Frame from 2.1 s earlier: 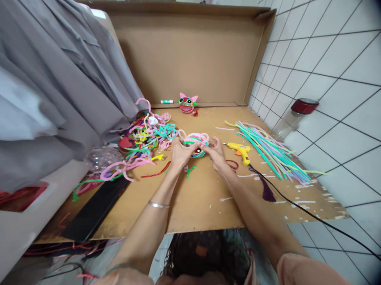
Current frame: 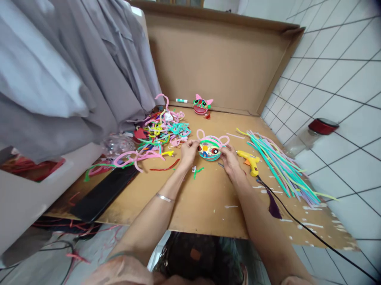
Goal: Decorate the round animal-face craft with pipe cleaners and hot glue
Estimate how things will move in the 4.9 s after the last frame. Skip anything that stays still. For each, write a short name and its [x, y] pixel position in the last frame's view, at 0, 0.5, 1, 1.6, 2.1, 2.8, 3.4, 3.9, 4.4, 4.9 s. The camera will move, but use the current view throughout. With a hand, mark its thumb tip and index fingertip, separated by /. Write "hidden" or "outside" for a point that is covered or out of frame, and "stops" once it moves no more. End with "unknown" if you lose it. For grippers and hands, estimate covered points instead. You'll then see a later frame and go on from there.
round pipe-cleaner animal face with pink loop ears: [210, 148] [212, 148] [213, 147] [217, 139] [217, 141] [208, 147] stops
left hand: [198, 141]/[199, 147] [203, 142]/[197, 142] [204, 140]/[201, 146] [210, 138]/[201, 137] [207, 140]/[201, 139] [198, 143]/[196, 145] [201, 142]/[199, 147] [199, 141]/[197, 147] [199, 141]/[195, 145] [197, 143]/[201, 144]

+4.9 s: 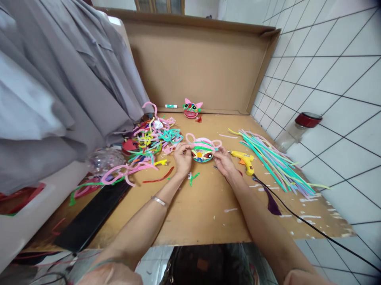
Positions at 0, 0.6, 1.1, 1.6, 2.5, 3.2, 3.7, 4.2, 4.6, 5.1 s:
short green pipe cleaner strip: [203, 148] [204, 147] [205, 146] [205, 146] [202, 146] [204, 146] [208, 146] [208, 147] [199, 174] [203, 176]
left hand: [190, 148]/[194, 149] [192, 150]/[198, 148] [196, 148]/[197, 147] [195, 148]/[196, 148] [196, 149]/[197, 145] [195, 146]/[195, 144] [206, 146]/[206, 138] [206, 151]/[209, 149] [208, 155]/[206, 159] [215, 162]/[209, 163]
right hand: [212, 153]/[218, 147] [212, 152]/[217, 146] [212, 152]/[217, 146] [219, 149]/[221, 146] [214, 145]/[214, 149] [215, 145]/[215, 147] [215, 147]/[213, 149] [210, 145]/[208, 150] [237, 156]/[245, 157] [245, 156]/[252, 157]

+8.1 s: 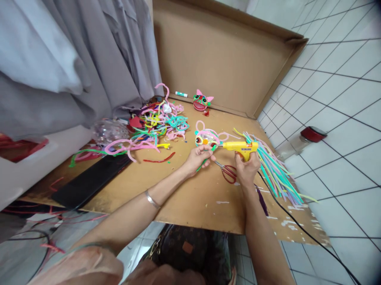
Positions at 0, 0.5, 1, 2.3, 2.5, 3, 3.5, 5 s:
short green pipe cleaner strip: [206, 159] [204, 156] [205, 152] [207, 154] [207, 154] [207, 153] [207, 153] [200, 145]
yellow hot glue gun: [242, 147] [249, 147] [238, 151] [233, 150] [233, 150] [233, 150] [234, 150] [230, 152]
left hand: [217, 151]/[211, 151] [213, 146]/[210, 148] [206, 145]/[207, 143] [206, 145]/[208, 143] [207, 146]/[208, 144] [206, 145]/[207, 143] [206, 145]/[208, 144] [198, 137]/[200, 136]
right hand: [238, 153]/[241, 155] [241, 151]/[246, 152] [234, 155]/[238, 155] [231, 156]/[234, 151] [232, 156]/[234, 152] [232, 156]/[235, 151] [232, 156]/[235, 150] [230, 158]/[232, 156]

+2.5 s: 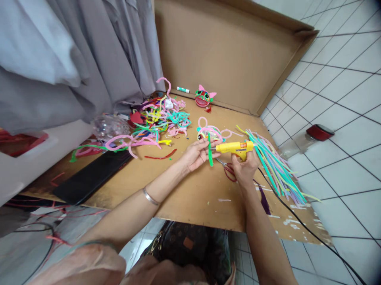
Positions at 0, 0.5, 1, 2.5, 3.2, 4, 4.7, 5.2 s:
short green pipe cleaner strip: [210, 151] [210, 150] [210, 150] [202, 142] [203, 142] [202, 141] [204, 142] [210, 139]
yellow hot glue gun: [237, 148] [237, 148] [237, 148] [234, 150] [234, 150] [258, 149] [246, 154] [242, 154]
left hand: [209, 143]/[211, 141] [208, 142]/[210, 140] [209, 143]/[210, 141] [201, 134]/[202, 133] [201, 134]/[202, 134] [201, 134]/[201, 133] [209, 139]/[204, 136] [212, 142]/[205, 138]
right hand: [235, 153]/[237, 150] [234, 154]/[238, 149] [235, 154]/[238, 147] [233, 156]/[235, 154] [234, 156]/[235, 153] [252, 151]/[252, 156] [246, 156]/[248, 159] [242, 153]/[240, 153]

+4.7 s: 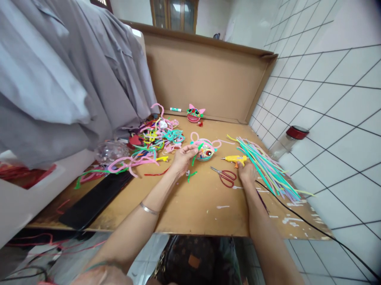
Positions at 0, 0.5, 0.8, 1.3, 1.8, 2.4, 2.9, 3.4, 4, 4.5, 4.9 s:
short green pipe cleaner strip: [196, 154] [201, 150] [203, 151] [208, 146] [208, 148] [206, 149] [206, 149] [207, 149] [208, 149] [198, 148] [200, 147]
left hand: [200, 150]/[196, 148] [203, 153]/[197, 150] [202, 154]/[200, 149] [204, 146]/[207, 146] [203, 147]/[205, 147] [201, 147]/[203, 147] [202, 147]/[203, 147] [202, 148]/[204, 148] [203, 148]/[204, 148] [196, 132]/[194, 135] [184, 143]/[183, 148]
right hand: [239, 162]/[241, 164] [234, 159]/[232, 160] [226, 159]/[224, 158] [218, 149]/[220, 143] [210, 152]/[212, 142] [207, 148]/[212, 142] [208, 148]/[212, 142] stops

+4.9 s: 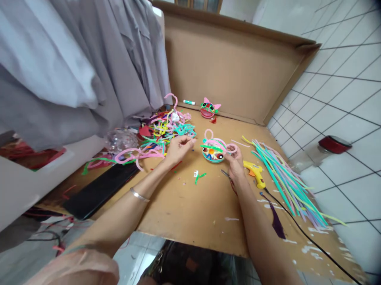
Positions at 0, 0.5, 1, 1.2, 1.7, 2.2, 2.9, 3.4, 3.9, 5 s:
left hand: [197, 142]/[194, 147] [200, 147]/[198, 148] [200, 148]/[200, 148] [200, 147]/[200, 147] [202, 143]/[201, 145] [205, 142]/[204, 145] [208, 144]/[206, 147] [208, 146]/[204, 146] [207, 149]/[202, 148] [206, 152]/[197, 150]

